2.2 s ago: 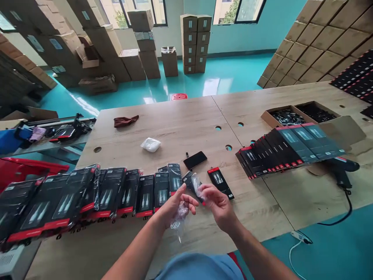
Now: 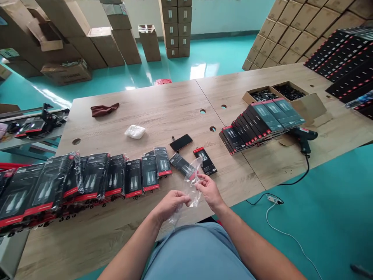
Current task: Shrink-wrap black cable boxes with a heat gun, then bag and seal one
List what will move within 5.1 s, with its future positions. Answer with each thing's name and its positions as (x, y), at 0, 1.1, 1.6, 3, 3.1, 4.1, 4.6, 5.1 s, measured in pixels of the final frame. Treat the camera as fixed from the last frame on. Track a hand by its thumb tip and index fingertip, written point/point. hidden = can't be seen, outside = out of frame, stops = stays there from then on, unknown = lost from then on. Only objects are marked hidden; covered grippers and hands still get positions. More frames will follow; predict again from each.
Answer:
black cable box with red stripe: (205, 161) (206, 159) (187, 146) hidden hidden hidden hidden hidden
clear plastic bag: (193, 180) (215, 159) (222, 144) outside outside hidden hidden hidden
left hand: (191, 198)/(188, 205) (206, 154)/(199, 154) (190, 150)/(186, 148) unknown
right hand: (196, 182)/(198, 175) (218, 152)/(216, 155) (227, 144)/(226, 147) outside outside outside outside unknown

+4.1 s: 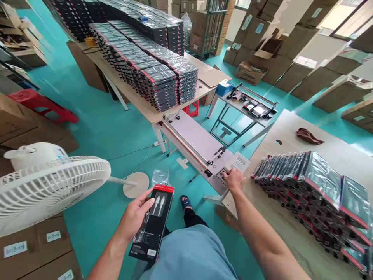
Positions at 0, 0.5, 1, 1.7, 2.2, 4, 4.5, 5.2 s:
black cable box with red stripe: (153, 222) (141, 211) (140, 205) (144, 203) (138, 209) (144, 187) (150, 201) (159, 197)
clear plastic bag: (159, 180) (152, 166) (157, 157) (162, 161) (145, 171) (146, 178) (151, 194) (160, 188)
crumpled clear plastic scrap: hidden hidden hidden hidden (116, 218) (127, 187) (125, 190) (136, 169)
left hand: (157, 198)/(156, 187) (141, 186)/(148, 174) (142, 181)/(149, 167) (145, 179)/(150, 169) (133, 181)/(141, 180) (147, 154)/(150, 164) (152, 162)/(157, 168) (144, 140)/(152, 147)
right hand: (225, 172)/(230, 174) (192, 171)/(194, 177) (162, 164)/(166, 162) (168, 176)/(167, 178) (150, 179)/(161, 179) (152, 180)/(153, 172) (155, 173)/(160, 176) (161, 183)/(161, 177)

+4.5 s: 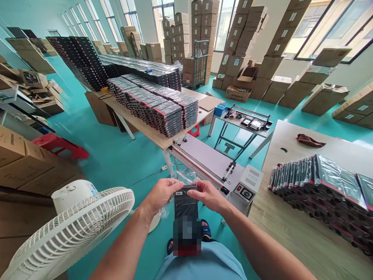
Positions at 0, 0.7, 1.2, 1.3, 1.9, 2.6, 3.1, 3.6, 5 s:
black cable box with red stripe: (186, 219) (193, 215) (194, 220) (193, 220) (202, 216) (202, 204) (213, 198) (200, 196) (187, 179)
clear plastic bag: (186, 212) (192, 206) (193, 212) (193, 211) (201, 207) (202, 197) (212, 192) (200, 191) (189, 177)
crumpled clear plastic scrap: (164, 211) (169, 189) (173, 207) (173, 206) (178, 206) (178, 183) (196, 189) (187, 186) hidden
left hand: (183, 181)/(185, 187) (174, 163)/(177, 169) (193, 180)/(195, 187) (193, 180)/(194, 186) (196, 180)/(196, 185) (192, 162)/(193, 169) (212, 170)/(209, 176) (200, 170)/(197, 177) unknown
right hand: (188, 191)/(188, 194) (193, 200)/(189, 196) (196, 196)/(191, 197) (196, 195)/(191, 198) (207, 163)/(204, 170) (203, 190)/(199, 188) (216, 173)/(209, 178) (202, 191)/(201, 190) (192, 175)/(191, 176)

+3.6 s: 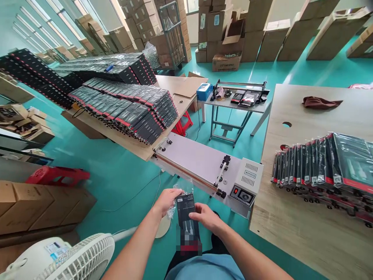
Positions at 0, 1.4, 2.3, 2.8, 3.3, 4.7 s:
black cable box with red stripe: (188, 222) (178, 191) (178, 191) (177, 188) (177, 188) (174, 206)
clear plastic bag: (187, 214) (180, 188) (179, 188) (179, 187) (178, 186) (175, 205)
crumpled clear plastic scrap: (171, 212) hidden (156, 198) (159, 197) (160, 197) (157, 205)
right hand: (188, 215)/(188, 211) (183, 184)/(183, 185) (183, 184)/(182, 185) (182, 185)/(182, 188) (188, 163)/(189, 164) (257, 200)/(258, 204)

